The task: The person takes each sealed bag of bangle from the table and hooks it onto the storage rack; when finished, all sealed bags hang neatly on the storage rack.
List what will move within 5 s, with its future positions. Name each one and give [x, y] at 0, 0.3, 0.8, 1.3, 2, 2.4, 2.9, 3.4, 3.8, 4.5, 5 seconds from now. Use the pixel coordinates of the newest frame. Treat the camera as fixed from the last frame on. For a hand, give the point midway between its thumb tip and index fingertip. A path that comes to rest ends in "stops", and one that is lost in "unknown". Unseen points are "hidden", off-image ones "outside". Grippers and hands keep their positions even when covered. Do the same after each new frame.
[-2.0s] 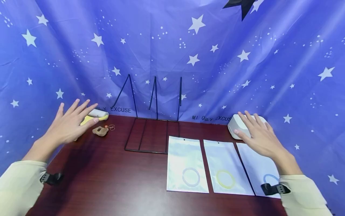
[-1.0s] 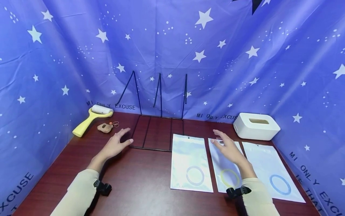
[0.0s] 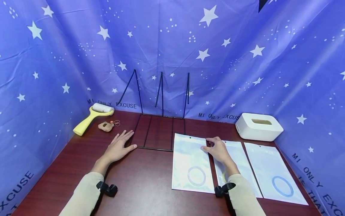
white sealed bag with pale pink bangle: [192, 161] [192, 161] [192, 162] [192, 158] [190, 157] [183, 151] [173, 148] [166, 146] [157, 146] [132, 133] [123, 128]
right hand: [207, 143] [207, 145] [210, 144] [211, 138] [215, 134] [211, 133] [199, 128] [191, 125] [183, 126] [156, 118] [145, 113]

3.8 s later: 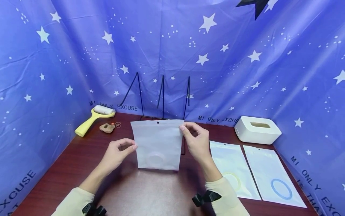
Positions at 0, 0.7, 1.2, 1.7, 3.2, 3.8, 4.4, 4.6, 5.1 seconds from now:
white sealed bag with pale pink bangle: [158, 146] [134, 133] [125, 128] [124, 126] [133, 104] [137, 97] stops
left hand: [138, 147] [113, 135] [106, 131] [106, 127] [118, 103] [122, 96] [119, 103] [124, 113] [136, 136]
right hand: [183, 127] [157, 119] [147, 114] [145, 111] [153, 87] [155, 81] [162, 92] [167, 99] [187, 114]

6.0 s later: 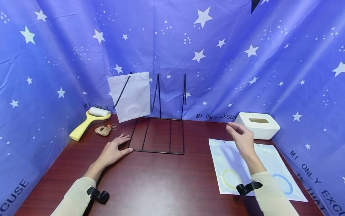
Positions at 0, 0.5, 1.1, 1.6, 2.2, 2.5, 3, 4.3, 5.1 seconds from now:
white sealed bag with yellow bangle: [231, 166] [231, 166] [231, 166] [231, 166] [231, 166] [231, 165] [231, 161] [197, 149] [180, 144]
right hand: [230, 125] [248, 137] [243, 144] [241, 147] [244, 148] [247, 145] [251, 141] [226, 132] [207, 126]

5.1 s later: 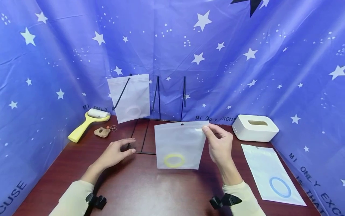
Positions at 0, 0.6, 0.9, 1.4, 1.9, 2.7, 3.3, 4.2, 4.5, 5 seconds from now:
white sealed bag with yellow bangle: [180, 146] [166, 147] [161, 147] [154, 138] [152, 131] [153, 116] [155, 106] [156, 102] stops
left hand: [138, 146] [149, 161] [143, 161] [136, 152] [136, 144] [138, 125] [141, 116] [141, 112] [137, 119] [132, 138]
right hand: [206, 127] [192, 126] [186, 125] [178, 118] [176, 111] [175, 95] [175, 87] [177, 90] [182, 98] [204, 113]

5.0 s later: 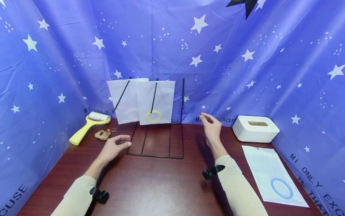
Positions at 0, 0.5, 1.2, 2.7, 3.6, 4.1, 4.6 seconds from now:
white sealed bag with blue bangle: [271, 175] [271, 175] [271, 175] [264, 171] [242, 162] [229, 156] [215, 147]
left hand: [132, 140] [133, 147] stops
right hand: [203, 114] [230, 133] [269, 142] [278, 151] [262, 144] [254, 136] [245, 130]

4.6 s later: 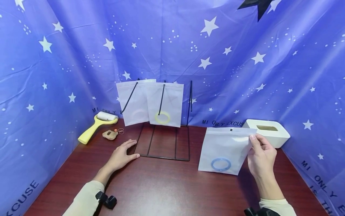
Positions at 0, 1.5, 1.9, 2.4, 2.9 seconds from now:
white sealed bag with blue bangle: [225, 151] [193, 142] [189, 137] [188, 132] [188, 120]
left hand: [139, 148] [174, 156] [169, 150] [169, 144] [171, 134]
right hand: [254, 134] [224, 124] [219, 118] [215, 112] [212, 102]

